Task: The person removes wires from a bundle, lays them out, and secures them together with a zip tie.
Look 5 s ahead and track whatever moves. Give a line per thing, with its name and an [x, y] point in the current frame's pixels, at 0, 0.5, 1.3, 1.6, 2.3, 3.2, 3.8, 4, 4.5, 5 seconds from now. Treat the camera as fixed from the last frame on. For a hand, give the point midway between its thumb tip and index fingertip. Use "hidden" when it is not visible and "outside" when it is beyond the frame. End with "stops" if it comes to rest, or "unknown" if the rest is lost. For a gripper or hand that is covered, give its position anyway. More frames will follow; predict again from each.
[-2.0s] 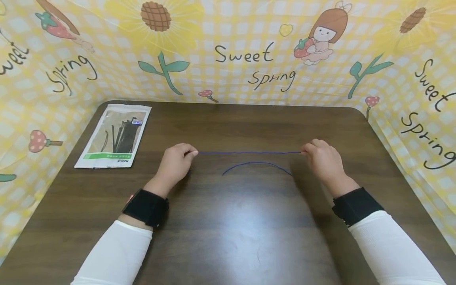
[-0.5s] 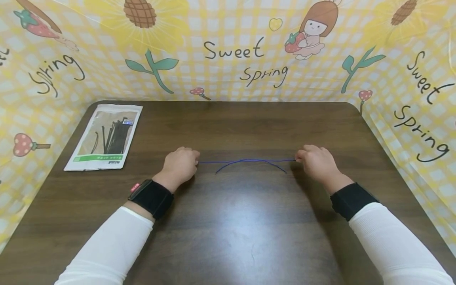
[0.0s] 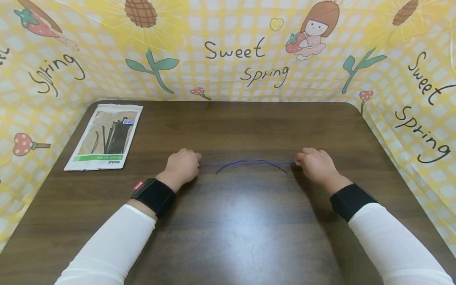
wavy blue wire: [248, 163] [248, 161] [249, 158] [249, 154] [244, 149] [280, 145] stops
tangled blue wire bundle: hidden hidden hidden hidden hidden [177, 168] [174, 154] [182, 149] [221, 154] [227, 156]
left hand: [189, 166] [192, 165] [195, 164] [194, 164] [193, 161] [176, 171] [168, 156] [177, 150] [219, 155] [228, 157]
right hand: [291, 163] [290, 161] [291, 164] [291, 165] [286, 160] [266, 158] [257, 154] [253, 152] [227, 153] [226, 152]

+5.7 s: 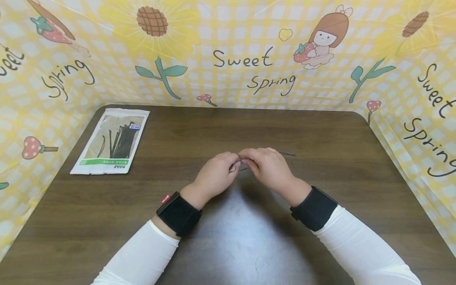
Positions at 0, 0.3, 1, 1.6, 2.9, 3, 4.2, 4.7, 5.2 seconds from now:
thin brown wire: hidden [241, 162] [244, 160] [249, 159] [250, 161] [251, 161] [255, 159] stops
tangled blue wire bundle: [234, 166] [232, 170] [231, 172] [232, 170] [226, 164] [226, 166] [214, 171] hidden hidden
left hand: [232, 165] [232, 171] [225, 176] [231, 174] [219, 166] [218, 168] [208, 171] [205, 170] [205, 165]
right hand: [234, 160] [239, 159] [247, 157] [255, 156] [262, 161] [263, 159] [287, 150] stops

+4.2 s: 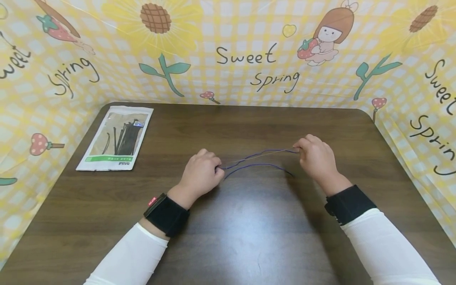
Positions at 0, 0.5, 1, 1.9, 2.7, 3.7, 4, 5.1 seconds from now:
thin brown wire: [258, 157] [258, 155] [256, 154] [252, 151] [234, 155] [227, 154] stops
tangled blue wire bundle: [217, 169] hidden hidden hidden hidden [185, 171] [185, 169] [179, 168]
left hand: [211, 169] [208, 167] [208, 163] [200, 160] [179, 161] [173, 156] [175, 157] [171, 157]
right hand: [290, 148] [292, 146] [291, 145] [290, 144] [269, 149] stops

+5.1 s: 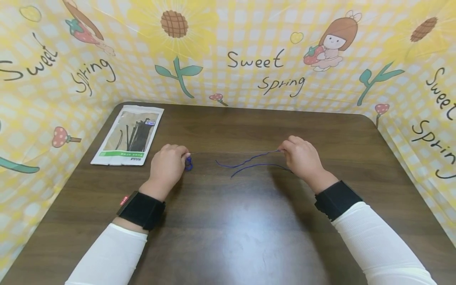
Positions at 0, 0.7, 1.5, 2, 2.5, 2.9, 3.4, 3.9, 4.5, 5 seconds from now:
thin brown wire: [235, 152] [264, 155] [273, 154] [269, 158] [265, 160] [264, 160] [261, 158] stops
left hand: [182, 154] [207, 155] [215, 156] [214, 161] [212, 162] [212, 161] [210, 158] [188, 153] [187, 160] [184, 167]
right hand: [273, 149] [301, 152] [310, 155] [302, 157] [295, 157] [294, 159] [296, 158] [286, 165] [283, 168] [283, 168]

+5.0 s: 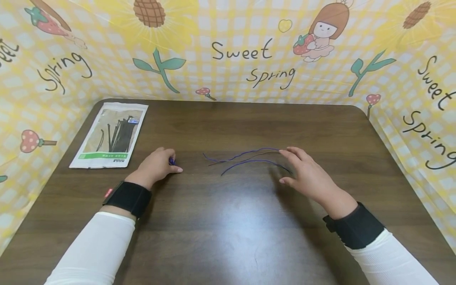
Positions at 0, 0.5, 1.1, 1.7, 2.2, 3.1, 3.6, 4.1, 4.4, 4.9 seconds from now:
tangled blue wire bundle: [172, 162] [167, 158] [194, 153] [234, 166] [242, 160] [248, 161] [249, 158] [249, 159] [247, 160] [246, 161]
left hand: [170, 167] [161, 162] [192, 158] [231, 166] [235, 168] [233, 169] [231, 168] [228, 167] [224, 168] [228, 172]
right hand: [274, 165] [271, 164] [246, 160] [226, 167] [238, 162] [243, 158] [253, 153] [264, 150] stops

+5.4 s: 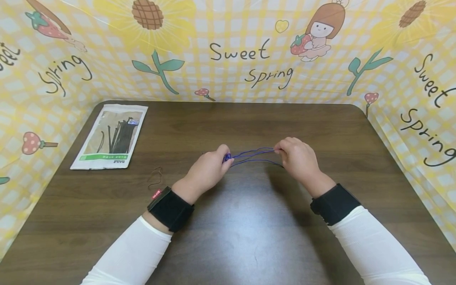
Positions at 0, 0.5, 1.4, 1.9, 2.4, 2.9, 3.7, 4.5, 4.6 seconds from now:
tangled blue wire bundle: [244, 156] [247, 154] [248, 156] [247, 159] [246, 158] [249, 152] stops
left hand: [223, 160] [225, 160] [226, 161] [222, 169] [216, 164] [216, 163] [212, 161] stops
right hand: [269, 151] [271, 149] [271, 149] [272, 148] [273, 149] [277, 147] [287, 140] stops

